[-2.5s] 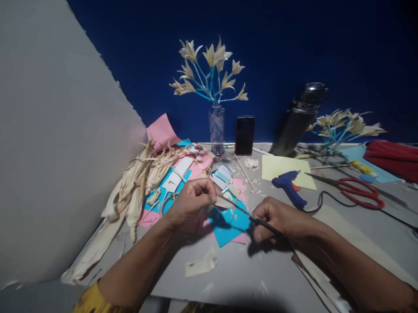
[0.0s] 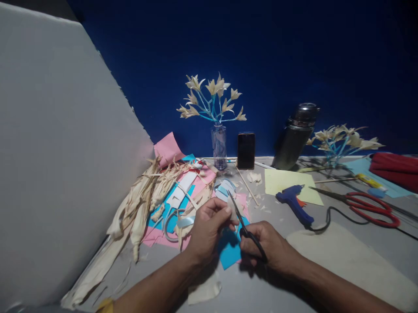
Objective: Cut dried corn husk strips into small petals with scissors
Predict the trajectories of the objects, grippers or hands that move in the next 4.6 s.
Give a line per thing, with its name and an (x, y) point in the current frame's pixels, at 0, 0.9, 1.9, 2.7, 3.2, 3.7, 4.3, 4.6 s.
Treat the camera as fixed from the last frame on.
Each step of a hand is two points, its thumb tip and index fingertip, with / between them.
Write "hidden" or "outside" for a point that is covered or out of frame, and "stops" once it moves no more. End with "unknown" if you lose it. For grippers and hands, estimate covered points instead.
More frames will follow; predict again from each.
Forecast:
black-handled scissors: (243, 224) (262, 207) (261, 206) (266, 204) (262, 203) (261, 204) (243, 223) (243, 223)
small pointed corn husk petal: (233, 213) (238, 214) (242, 219) (243, 218) (246, 226) (251, 233) (233, 208) (233, 208)
left hand: (233, 208)/(227, 213) (238, 214)/(232, 217) (247, 221)/(239, 225) (245, 223)/(242, 222) (244, 225)/(238, 228) (251, 234)/(245, 237) (236, 209)/(230, 215) (234, 210)/(229, 215)
right hand: (234, 247)/(246, 259) (243, 229)/(248, 225) (244, 227)/(248, 218) (247, 221)/(252, 216) (250, 226)/(252, 221) (252, 227)/(254, 222) (236, 239)/(245, 259) (235, 241)/(251, 262)

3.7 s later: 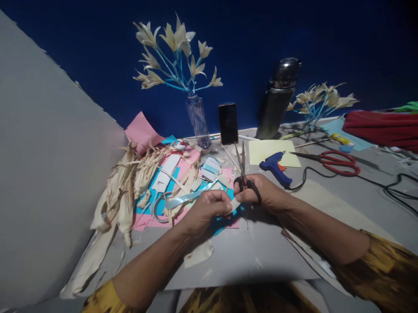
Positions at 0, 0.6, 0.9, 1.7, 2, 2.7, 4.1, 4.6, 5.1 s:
black-handled scissors: (243, 176) (227, 196) (227, 196) (228, 198) (228, 198) (229, 198) (246, 180) (246, 179) (247, 176)
small pointed corn husk petal: (234, 203) (215, 184) (215, 184) (210, 190) (207, 188) (205, 185) (229, 204) (228, 202) (228, 200)
left hand: (234, 204)/(229, 208) (218, 184)/(213, 191) (216, 185)/(213, 191) (212, 189)/(202, 187) (212, 189)/(201, 181) (209, 185)/(199, 178) (224, 201)/(225, 207) (222, 197)/(225, 203) (228, 206)/(227, 200)
right hand: (235, 197)/(237, 193) (220, 211)/(231, 226) (220, 213)/(236, 227) (231, 223)/(248, 230) (234, 223)/(248, 228) (235, 222)/(246, 226) (230, 209)/(236, 200) (232, 210)/(238, 201) (231, 207)/(237, 198)

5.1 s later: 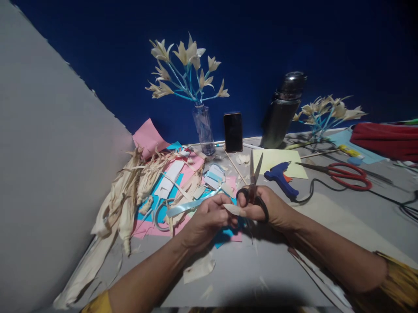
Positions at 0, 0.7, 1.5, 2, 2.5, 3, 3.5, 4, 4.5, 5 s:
black-handled scissors: (252, 186) (246, 187) (237, 195) (230, 206) (230, 205) (231, 205) (231, 205) (232, 204) (249, 186) (258, 177)
small pointed corn husk petal: (233, 210) (229, 203) (220, 194) (217, 196) (217, 196) (217, 196) (214, 197) (214, 197) (232, 205) (233, 204)
left hand: (233, 217)/(231, 210) (232, 202)/(225, 206) (223, 196)/(217, 200) (218, 194)/(212, 197) (220, 195)/(214, 199) (220, 196)/(213, 199) (218, 197)/(212, 200) (217, 198)/(211, 201) (235, 209)/(229, 212) (236, 210)/(230, 211)
right hand: (236, 217)/(241, 208) (230, 209)/(236, 202) (228, 210)/(233, 218) (224, 226)/(235, 236) (226, 230)/(236, 238) (230, 231)/(238, 240) (230, 231)/(241, 239) (228, 227)/(242, 234) (232, 212)/(236, 200) (240, 195)/(244, 190)

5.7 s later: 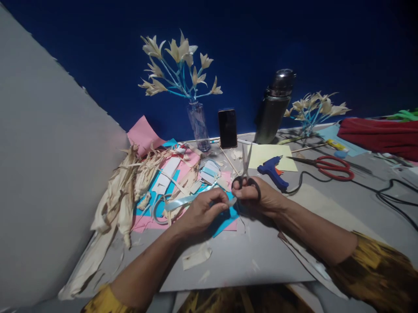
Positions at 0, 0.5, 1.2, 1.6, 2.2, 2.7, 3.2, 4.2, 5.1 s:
black-handled scissors: (245, 175) (243, 175) (242, 176) (243, 177) (280, 144) (281, 145) (264, 156) (248, 171) (244, 176)
small pointed corn husk petal: (232, 202) (232, 203) (226, 194) (229, 191) (238, 152) stops
left hand: (228, 204)/(227, 211) (233, 205)/(228, 209) (230, 199)/(222, 198) (233, 195)/(227, 196) (241, 150)/(235, 152) (215, 151)/(214, 154) (206, 204)/(206, 204) (241, 197)/(233, 198) (238, 206)/(229, 206)
right hand: (236, 195)/(236, 190) (233, 197)/(236, 191) (230, 197)/(232, 187) (228, 198)/(234, 190) (262, 149)/(265, 152) (262, 150)/(265, 154) (249, 164)/(254, 165) (238, 192)/(240, 185) (236, 204)/(236, 195)

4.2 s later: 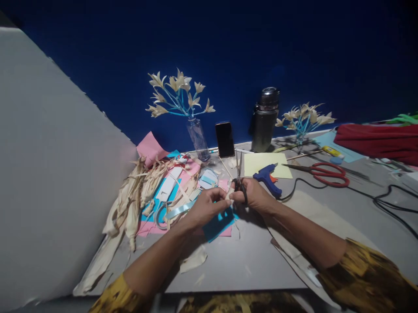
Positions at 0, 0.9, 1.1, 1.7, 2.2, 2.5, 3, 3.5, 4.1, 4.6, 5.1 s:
black-handled scissors: (239, 179) (235, 184) (246, 171) (246, 169) (243, 174) (235, 184) (242, 174) (233, 187) (237, 183) (239, 176) (234, 185)
short rectangular corn husk strip: (229, 197) (226, 202) (224, 209) (221, 211) (225, 213) (225, 204) (223, 196) (224, 205) (224, 206) (225, 213) (225, 206)
left hand: (232, 203)/(226, 204) (228, 212)/(221, 211) (223, 216)/(219, 214) (220, 220)/(217, 216) (223, 218)/(219, 216) (226, 211)/(220, 211) (224, 203)/(219, 206) (227, 208)/(225, 210) (226, 211)/(223, 211) (224, 218)/(220, 218) (227, 210)/(221, 209)
right hand: (229, 199)/(232, 192) (226, 210)/(228, 201) (236, 195)/(237, 193) (236, 195)/(239, 194) (236, 197)/(240, 196) (225, 208)/(226, 199) (232, 193)/(233, 193) (223, 206)/(227, 202) (225, 205)/(228, 196) (233, 202)/(234, 200) (222, 207)/(228, 202)

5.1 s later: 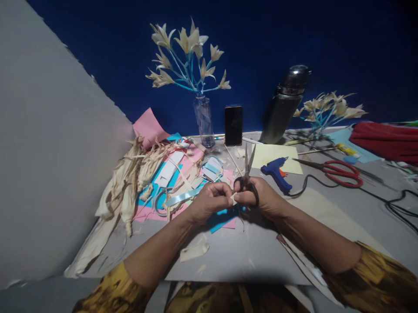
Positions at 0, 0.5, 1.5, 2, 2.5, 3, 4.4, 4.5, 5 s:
black-handled scissors: (246, 177) (253, 171) (249, 175) (250, 175) (252, 170) (252, 170) (265, 160) (266, 156) (261, 168)
short rectangular corn husk strip: (234, 198) (234, 192) (236, 193) (236, 194) (234, 196) (234, 184) (230, 187) (232, 188) (230, 179)
left hand: (237, 203)/(230, 201) (233, 199)/(228, 198) (239, 197)/(230, 200) (239, 201)/(230, 201) (235, 201)/(226, 201) (235, 190)/(228, 193) (231, 195)/(224, 197) (231, 196)/(224, 197) (232, 187)/(230, 186)
right hand: (232, 200)/(237, 193) (236, 189)/(240, 184) (234, 198)/(236, 190) (236, 198)/(237, 190) (239, 190)/(239, 186) (233, 194)/(237, 186) (245, 179)/(249, 179) (247, 175)/(249, 177) (239, 178)/(246, 180)

